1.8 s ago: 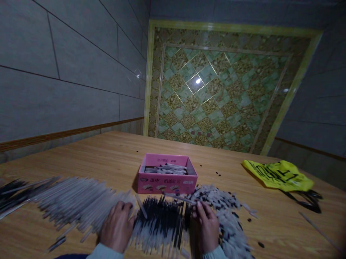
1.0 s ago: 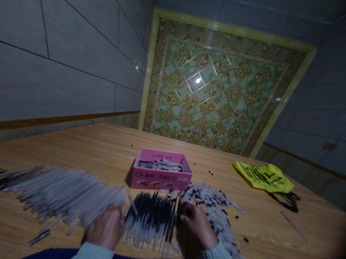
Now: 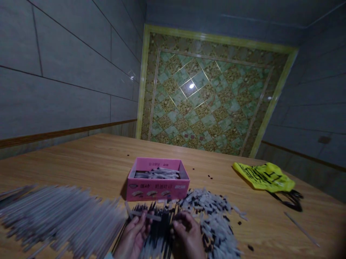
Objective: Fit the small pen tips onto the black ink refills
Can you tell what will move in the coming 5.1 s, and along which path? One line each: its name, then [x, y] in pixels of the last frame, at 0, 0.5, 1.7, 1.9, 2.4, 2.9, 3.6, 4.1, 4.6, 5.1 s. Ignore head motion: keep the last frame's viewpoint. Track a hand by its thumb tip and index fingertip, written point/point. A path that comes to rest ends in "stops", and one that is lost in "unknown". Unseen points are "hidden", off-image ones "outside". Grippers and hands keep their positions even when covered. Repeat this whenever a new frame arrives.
translucent pen barrel: [146, 215] [144, 220] [158, 223] [158, 224] [145, 223] [141, 221] [141, 221] [135, 215] [138, 218] [144, 222]
black ink refill: hidden hidden hidden hidden hidden hidden hidden outside outside [157, 242]
left hand: [148, 218]/[147, 211] [144, 217]/[147, 212] [160, 235]/[163, 232] [158, 234]/[162, 231] [146, 221]/[148, 219] [142, 217]/[140, 214] [142, 216]/[141, 214] [136, 214]/[135, 211] [138, 215]/[138, 212] [147, 219]/[146, 220]
right hand: [175, 221]/[176, 217] [190, 223]/[187, 217] [176, 219]/[174, 211] [175, 221]/[173, 212] [171, 228]/[170, 217] [178, 230]/[175, 228] [169, 244]/[174, 241] [163, 240]/[167, 246] [159, 256]/[158, 250] [165, 245]/[167, 254]

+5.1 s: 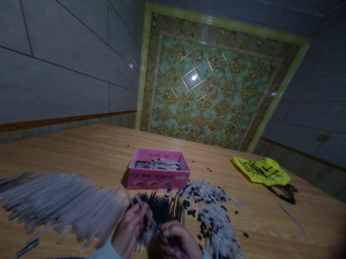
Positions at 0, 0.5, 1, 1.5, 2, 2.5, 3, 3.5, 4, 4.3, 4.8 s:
small black pen tip: hidden hidden hidden [168, 210] [165, 214] [164, 215] [169, 212] [165, 216] stops
left hand: [149, 208]/[147, 208] [141, 209]/[140, 203] [143, 209]/[142, 204] [147, 207]/[144, 206] [148, 206]/[145, 207] stops
right hand: [166, 232]/[168, 240] [191, 205]/[190, 207] [192, 213]/[190, 212] [171, 211]/[169, 209] [166, 219]/[167, 214] [168, 216]/[168, 217] [171, 210]/[172, 216] [167, 215]/[165, 219] [163, 219]/[165, 217] stops

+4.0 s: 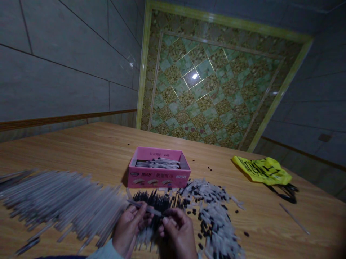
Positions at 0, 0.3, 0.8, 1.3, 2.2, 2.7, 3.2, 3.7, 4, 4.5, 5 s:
translucent pen barrel: [146, 209] [146, 209] [146, 209] [147, 209] [146, 209] [147, 211] [146, 213] [154, 212] [155, 212] [158, 216] [159, 218]
left hand: [150, 206]/[146, 206] [150, 206]/[146, 205] [150, 207]/[146, 206] [151, 207]/[146, 206] [151, 208]/[146, 206] [151, 208]/[147, 206] [148, 205]/[153, 201] [157, 215]/[158, 208] [156, 214]/[158, 208] [159, 218]/[162, 215] [159, 220]/[163, 215]
right hand: [164, 218]/[165, 216] [164, 218]/[165, 216] [163, 218]/[165, 216] [165, 218]/[165, 217] [164, 218]/[164, 225] [167, 216]/[167, 233] [184, 207]/[182, 208] [194, 214]/[189, 207] [192, 208]/[190, 202] unknown

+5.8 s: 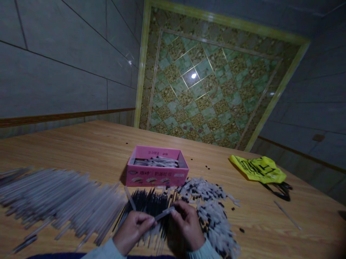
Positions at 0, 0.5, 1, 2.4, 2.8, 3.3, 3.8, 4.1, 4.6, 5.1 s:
translucent pen barrel: [130, 199] [130, 199] [130, 199] [137, 199] [141, 200] [142, 201] [139, 203] stops
left hand: [157, 218]/[156, 229] [153, 221]/[157, 224] [152, 219]/[157, 217] [136, 203]/[138, 197] [141, 204]/[142, 192] [144, 205]/[144, 197] [143, 202]/[142, 196] stops
right hand: [172, 212]/[171, 211] [172, 214]/[176, 223] [170, 210]/[174, 220] [179, 215]/[174, 210] [170, 230]/[166, 232] [167, 234]/[159, 235] [165, 237]/[160, 240] [163, 238]/[159, 241] [160, 238]/[157, 239] [161, 237]/[159, 236]

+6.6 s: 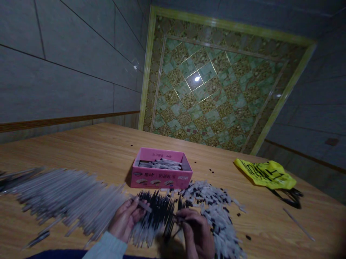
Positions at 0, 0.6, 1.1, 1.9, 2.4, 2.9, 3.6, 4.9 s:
translucent pen barrel: [141, 204] [139, 203] [144, 204] [143, 203] [145, 204] [148, 207] [150, 209] [149, 211]
small black pen tip: hidden hidden hidden hidden hidden [171, 212] [166, 217] [167, 219]
left hand: [142, 201]/[140, 200] [140, 203]/[140, 200] [143, 204]/[143, 201] [142, 204]/[142, 201] [147, 204]/[144, 203] [150, 205]/[144, 204] [154, 207]/[144, 205] [154, 208]/[145, 205]
right hand: [186, 224]/[184, 223] [188, 225]/[187, 224] [194, 216]/[193, 213] [196, 225]/[195, 226] [185, 228]/[182, 221] [173, 217]/[173, 211] [167, 221]/[168, 216] [170, 221]/[167, 219]

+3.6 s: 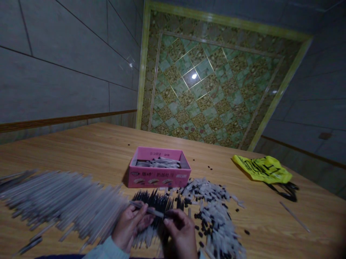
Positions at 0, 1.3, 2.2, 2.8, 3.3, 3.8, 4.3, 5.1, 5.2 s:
translucent pen barrel: [148, 209] [147, 211] [148, 212] [147, 211] [147, 210] [149, 212] [146, 210] [146, 202] [148, 202]
left hand: [152, 206]/[142, 205] [152, 208]/[142, 205] [152, 209]/[144, 207] [151, 208]/[143, 205] [150, 208]/[143, 205] [152, 209]/[145, 205] [151, 207]/[143, 204] [148, 205]/[150, 199] [149, 207]/[151, 200]
right hand: [166, 220]/[166, 215] [169, 220]/[166, 219] [168, 215]/[168, 233] [166, 218]/[166, 229] [165, 219]/[166, 226] [170, 214]/[167, 237] [164, 221]/[166, 224] [202, 209]/[193, 200] [199, 209]/[192, 203]

